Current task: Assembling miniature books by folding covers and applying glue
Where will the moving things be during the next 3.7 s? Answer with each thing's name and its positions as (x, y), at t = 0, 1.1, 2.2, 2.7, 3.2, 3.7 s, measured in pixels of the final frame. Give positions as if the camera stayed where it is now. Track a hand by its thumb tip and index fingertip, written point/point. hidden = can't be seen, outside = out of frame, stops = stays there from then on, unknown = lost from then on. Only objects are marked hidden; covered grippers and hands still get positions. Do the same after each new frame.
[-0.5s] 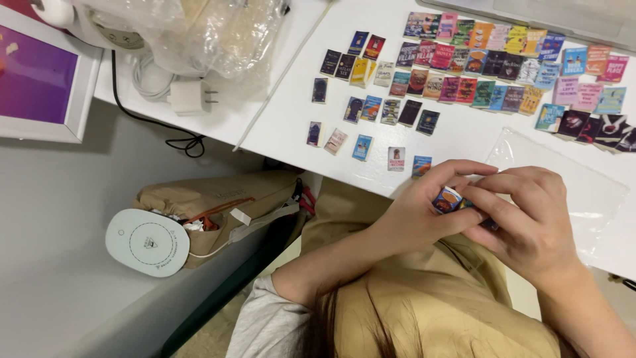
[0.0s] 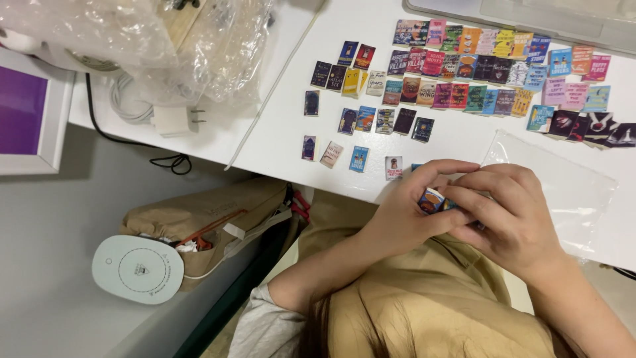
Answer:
small bunch of miniature books: (443, 204) (507, 229) (633, 235) (618, 244) (621, 238) (611, 235)
clear plastic bag with miniature books: (547, 191) (547, 191) (547, 191) (553, 192) (561, 202) (559, 200)
left hand: (468, 214)/(476, 169) (521, 235)/(542, 195) (574, 267)/(591, 233) (581, 251)/(588, 249) (582, 270)/(590, 269) (581, 276)/(588, 272)
right hand: (453, 231)/(447, 188) (508, 244)/(517, 208) (602, 233)/outside (586, 245)/(619, 221) (593, 236)/(625, 216) (583, 233)/(614, 213)

